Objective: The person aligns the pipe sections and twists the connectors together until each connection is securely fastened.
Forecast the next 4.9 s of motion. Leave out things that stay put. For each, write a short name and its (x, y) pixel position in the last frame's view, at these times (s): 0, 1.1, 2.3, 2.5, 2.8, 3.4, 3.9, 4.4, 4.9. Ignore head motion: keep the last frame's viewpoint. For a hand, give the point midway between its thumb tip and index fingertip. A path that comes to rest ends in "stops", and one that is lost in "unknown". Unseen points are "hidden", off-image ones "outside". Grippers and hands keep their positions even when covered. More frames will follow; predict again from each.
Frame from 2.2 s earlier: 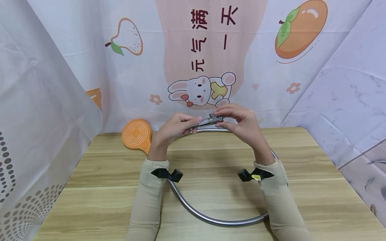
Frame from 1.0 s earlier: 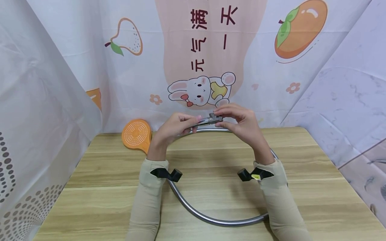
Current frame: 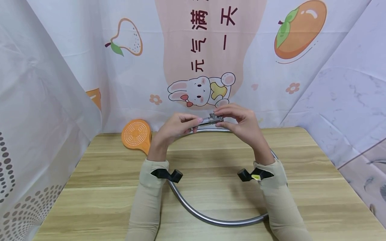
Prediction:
small metal angle valve: (217, 118) (217, 119) (220, 117) (220, 118) (221, 118) (218, 118) (218, 118) (225, 115) (225, 122)
left hand: (201, 122) (203, 126) (205, 127) (207, 125) (207, 123) (205, 121) (206, 121) (211, 124) (211, 134)
right hand: (215, 120) (216, 120) (220, 119) (220, 119) (220, 119) (219, 118) (218, 118) (224, 114) (223, 123)

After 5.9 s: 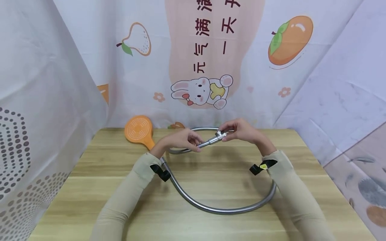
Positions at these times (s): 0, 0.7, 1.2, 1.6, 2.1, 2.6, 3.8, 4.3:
small metal angle valve: (221, 135) (225, 148) (223, 154) (224, 155) (223, 155) (225, 158) (226, 173) (226, 173)
left hand: (201, 149) (203, 159) (203, 164) (202, 166) (202, 166) (201, 168) (200, 169) unknown
right hand: (220, 138) (222, 149) (220, 156) (220, 158) (219, 158) (220, 160) (219, 161) unknown

